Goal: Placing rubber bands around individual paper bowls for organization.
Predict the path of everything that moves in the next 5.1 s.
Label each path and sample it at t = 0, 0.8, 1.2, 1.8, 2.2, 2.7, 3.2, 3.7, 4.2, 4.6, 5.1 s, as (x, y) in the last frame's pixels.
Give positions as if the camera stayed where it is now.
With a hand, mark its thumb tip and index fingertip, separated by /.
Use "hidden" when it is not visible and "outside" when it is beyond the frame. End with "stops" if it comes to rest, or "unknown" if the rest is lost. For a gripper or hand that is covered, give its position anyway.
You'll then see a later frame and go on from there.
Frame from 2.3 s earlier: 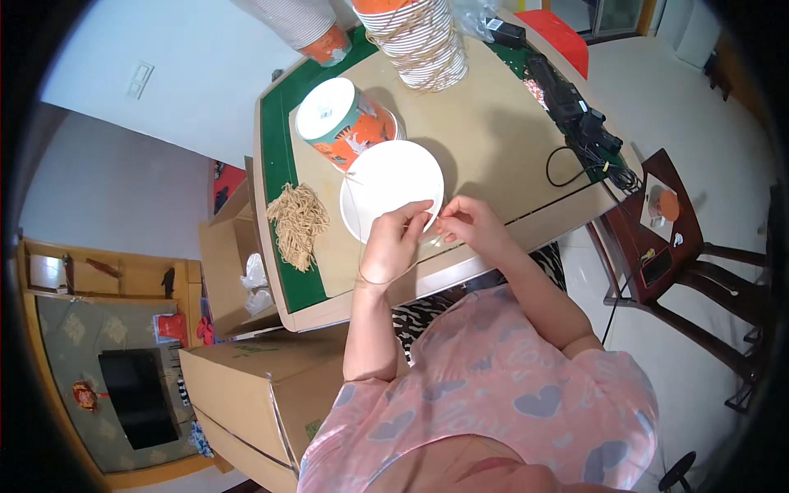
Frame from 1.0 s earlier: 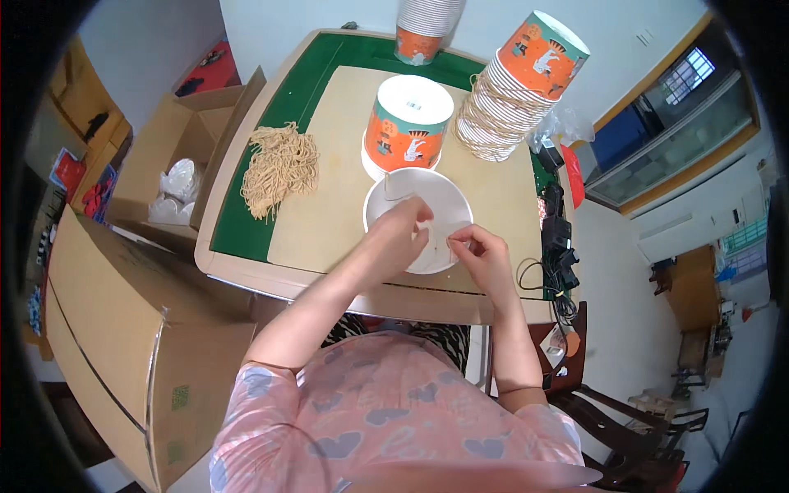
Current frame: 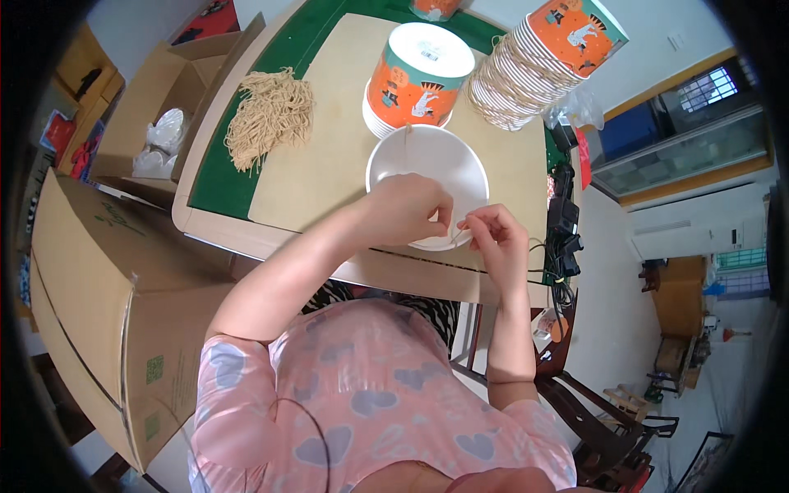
orange and teal paper bowl with white inside: (427, 185) (425, 182) (423, 187) (415, 186) (415, 185) (414, 182) (412, 191) (410, 193) (410, 190) (412, 191) (406, 184)
tan twine string: (406, 150) (386, 151) (381, 159) (381, 170) (380, 167) (377, 169) (371, 178) (368, 177) (367, 177) (368, 179) (361, 178)
left hand: (446, 237)/(442, 223) (445, 230)/(450, 229) (460, 236)/(461, 231) (462, 228)/(455, 239) (467, 225)/(458, 238) (453, 232)/(451, 235) (447, 235)/(445, 227) (445, 233)/(447, 223) (436, 227)/(436, 219) (429, 222)/(429, 216) (424, 213)/(424, 208)
right hand: (468, 221)/(467, 219) (469, 221)/(468, 215) (470, 222)/(471, 218) (463, 236)/(466, 232) (468, 232)/(470, 229) (463, 241)/(464, 227) (456, 239)/(458, 236) (458, 233)/(461, 231) (448, 234)/(455, 230) (445, 231)/(447, 226) (458, 231)/(465, 213)

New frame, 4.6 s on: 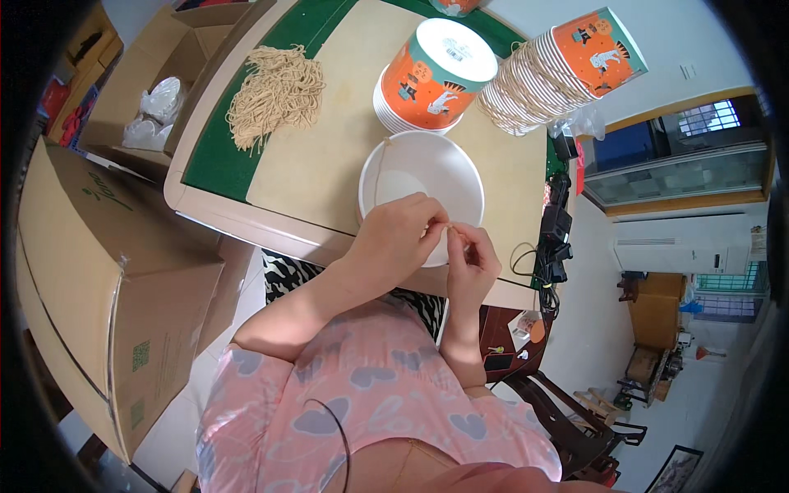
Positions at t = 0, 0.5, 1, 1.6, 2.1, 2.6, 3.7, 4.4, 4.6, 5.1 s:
orange and teal paper bowl with white inside: (422, 190) (418, 183) (418, 178) (427, 194) (426, 193) (446, 204) (669, 38) (680, 26) (697, 33) (624, 34)
tan twine string: (377, 173) (372, 172) (373, 171) (444, 208) (440, 210) (459, 187) hidden (646, 52) (670, 51) hidden
left hand: (437, 224)/(438, 218) (434, 215)/(434, 209) (438, 218)/(439, 211) (409, 186)/(412, 182) (412, 193)/(412, 188) (433, 179)/(444, 160) (373, 172)/(378, 151) (368, 179)/(372, 158) (355, 181)/(358, 160) (354, 192)/(357, 173)
right hand: (449, 232)/(451, 228) (463, 235)/(473, 218) (454, 236)/(460, 233) (469, 242)/(470, 242) (464, 245)/(481, 229) (471, 247)/(474, 238) (680, 95)/(678, 90) (695, 78)/(693, 70) (701, 79)/(703, 77) (641, 81)/(639, 80)

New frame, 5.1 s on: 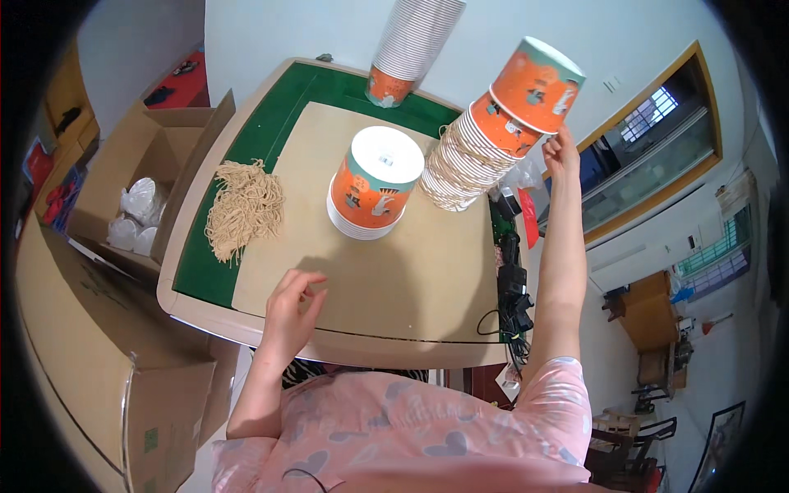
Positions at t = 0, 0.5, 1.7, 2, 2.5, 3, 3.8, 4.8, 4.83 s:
orange and teal paper bowl with white inside: (538, 85) (528, 102) (506, 130) stops
orange and teal paper bowl with white inside: (377, 177) (377, 177) (373, 181) (376, 184) (380, 166) (381, 252) (276, 285) (335, 286) (344, 285)
left hand: (322, 295)/(322, 280) (332, 302)/(333, 288) (372, 268)/(372, 260) (372, 269)/(371, 259) (359, 263)/(358, 252) (322, 279)/(326, 258) (236, 303)/(230, 277) (287, 294)/(287, 270) (296, 293)/(297, 268)
right hand: (561, 124)/(560, 124) (577, 99)/(569, 74) (400, 196)/(406, 183) (398, 186)/(404, 182) (424, 154)/(430, 150) (441, 259)/(434, 249) (409, 265)/(416, 249) (447, 266)/(462, 252) (458, 258)/(472, 248)

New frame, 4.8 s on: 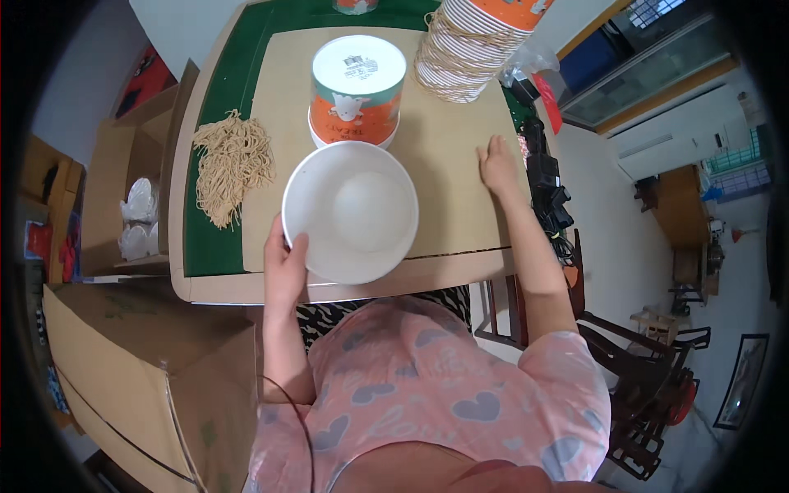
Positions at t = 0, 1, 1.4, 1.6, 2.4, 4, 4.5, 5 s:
orange and teal paper bowl with white inside: (350, 212) (399, 207) (399, 197) stops
tan twine string: hidden hidden hidden (276, 199) (360, 266) (411, 271) (405, 276) (406, 269)
left hand: (300, 236)/(294, 209) (247, 203)/(246, 201) (261, 189)/(260, 186) (296, 238)/(292, 238) (301, 259)/(301, 254) (408, 263)/(393, 278) (396, 272)/(389, 286) (401, 272)/(397, 286)
right hand: (475, 152)/(489, 138) (452, 173)/(452, 146) (498, 193)/(503, 171) (487, 241)/(487, 227) (493, 262)/(488, 266) (424, 276)/(432, 265) (414, 282)/(417, 270) (416, 279)/(418, 275)

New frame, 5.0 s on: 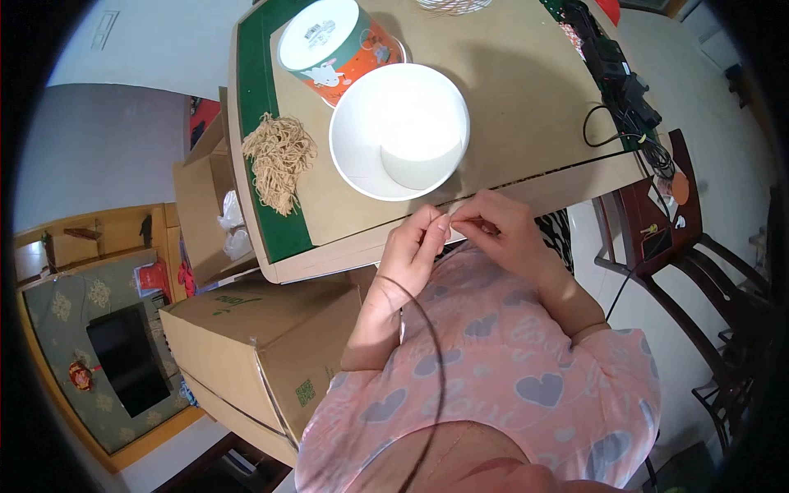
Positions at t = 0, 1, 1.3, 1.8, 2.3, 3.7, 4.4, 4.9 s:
orange and teal paper bowl with white inside: (399, 132) (402, 129) (397, 133) (396, 134) (390, 142) (379, 146) (381, 145) (382, 140)
tan twine string: (448, 214) (443, 190) (444, 181) (447, 174) (450, 172) (441, 160) (411, 207) (419, 214)
left hand: (443, 219)/(444, 234) (417, 182)/(430, 167) (417, 177)/(438, 162) (424, 172)/(435, 158) (432, 173)/(439, 158) (433, 165)/(425, 146) (450, 156)/(451, 174) (441, 132)/(447, 157)
right hand: (461, 224)/(462, 218) (453, 194)/(456, 189) (451, 187)/(455, 181) (457, 180)/(457, 173) (455, 177)/(456, 171) (447, 167)/(444, 127) (470, 157)/(467, 150) (456, 153)/(453, 147)

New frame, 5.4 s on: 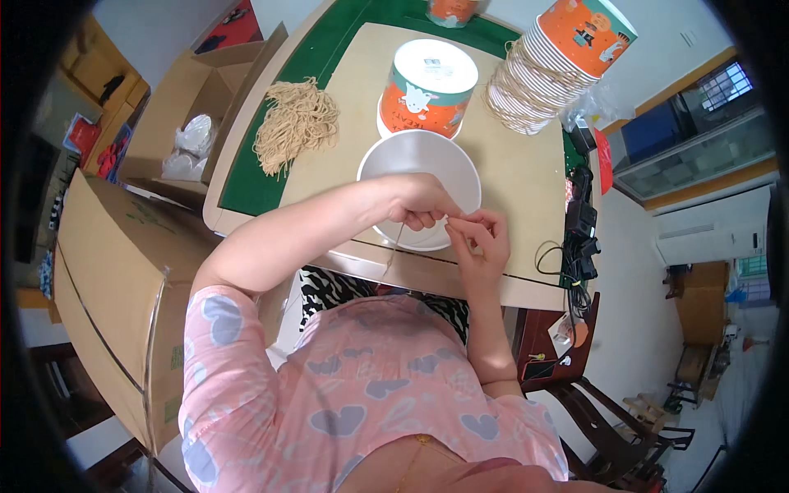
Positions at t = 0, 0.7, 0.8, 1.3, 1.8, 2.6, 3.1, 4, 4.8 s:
tan twine string: (396, 246) (461, 246) (464, 246) (469, 245) (460, 245) (453, 241) (451, 242) (419, 262) (430, 261)
left hand: (460, 215)/(448, 216) (456, 249)/(459, 244) (455, 249)/(459, 246) (455, 258)/(456, 250) (450, 250)/(455, 242) (447, 243)/(448, 235) (441, 246)/(448, 238) (435, 235)/(436, 233) (435, 241)/(450, 223)
right hand: (451, 228)/(455, 221) (465, 240)/(475, 237) (468, 242)/(485, 237) (470, 248)/(497, 239) (465, 251)/(488, 227) (460, 244)/(480, 223) (457, 244)/(481, 223) (449, 251)/(460, 235) (450, 243)/(453, 239)

